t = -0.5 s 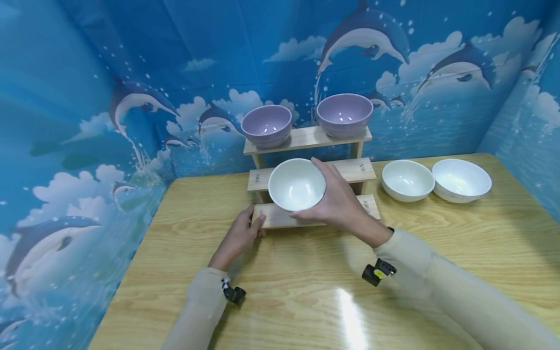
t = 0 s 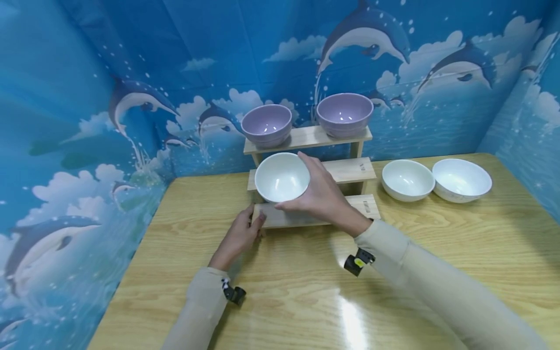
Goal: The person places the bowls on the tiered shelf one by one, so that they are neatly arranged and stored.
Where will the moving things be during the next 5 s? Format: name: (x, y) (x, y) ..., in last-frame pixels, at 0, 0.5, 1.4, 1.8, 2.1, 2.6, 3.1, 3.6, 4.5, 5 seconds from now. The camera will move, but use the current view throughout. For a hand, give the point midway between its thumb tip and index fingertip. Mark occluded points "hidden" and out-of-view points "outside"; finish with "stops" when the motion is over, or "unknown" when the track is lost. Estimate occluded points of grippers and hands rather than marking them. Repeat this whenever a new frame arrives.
small white ceramic bowl: (282, 179) (274, 176) (271, 172) stops
right hand: (286, 178) (278, 174) (272, 172) (271, 171) (271, 169) (271, 169) (279, 169) (289, 173) (325, 185) (369, 184)

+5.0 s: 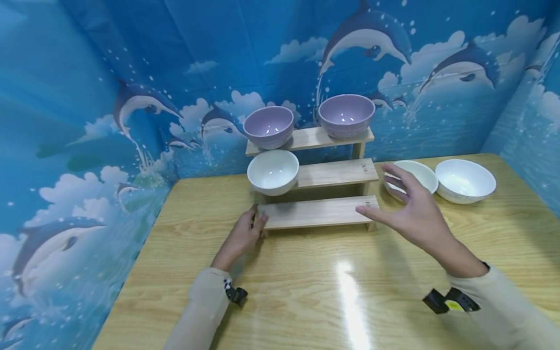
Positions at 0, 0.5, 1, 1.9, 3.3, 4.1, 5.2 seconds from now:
large white bowl: (465, 182) (465, 182) (465, 182) (465, 182) (464, 181) (471, 177) (472, 170)
right hand: (371, 184) (411, 185) (441, 184) (466, 183) (469, 182) (476, 179) (478, 171)

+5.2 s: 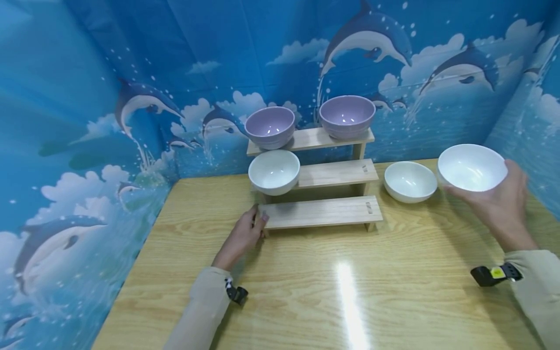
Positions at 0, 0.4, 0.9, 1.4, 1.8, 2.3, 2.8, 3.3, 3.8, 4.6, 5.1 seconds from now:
large white bowl: (472, 170) (462, 165) (438, 164) (409, 166) (394, 167) (379, 167) (367, 167) (362, 166) stops
right hand: (477, 172) (467, 168) (441, 166) (415, 168) (400, 170) (384, 169) (374, 168) (369, 166) (367, 164) (374, 161) (399, 157)

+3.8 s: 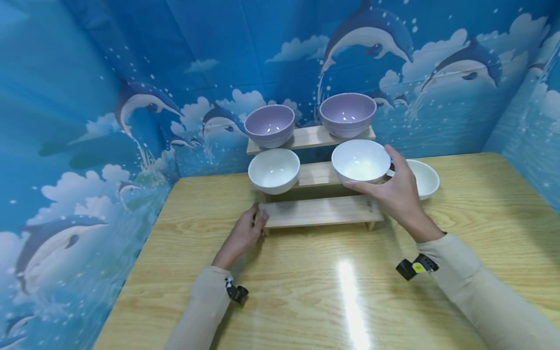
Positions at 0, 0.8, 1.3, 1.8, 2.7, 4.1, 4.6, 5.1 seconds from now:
right hand: (368, 162) (375, 160) (400, 155) (422, 156) (429, 174) (412, 182) (418, 184) (428, 186)

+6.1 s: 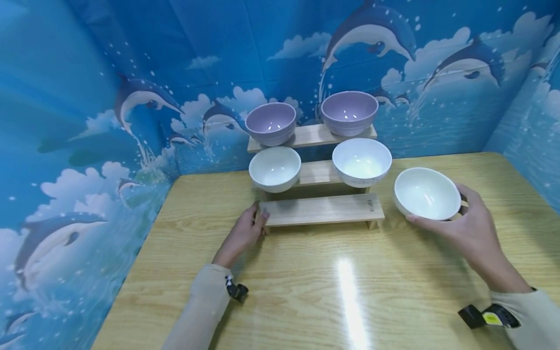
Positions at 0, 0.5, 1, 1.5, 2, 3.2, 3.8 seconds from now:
small white ceramic bowl: (427, 195) (421, 202) (408, 210) (389, 216) (372, 218) (337, 214) (330, 209)
right hand: (431, 200) (427, 207) (415, 212) (397, 220) (379, 220) (341, 218) (333, 214)

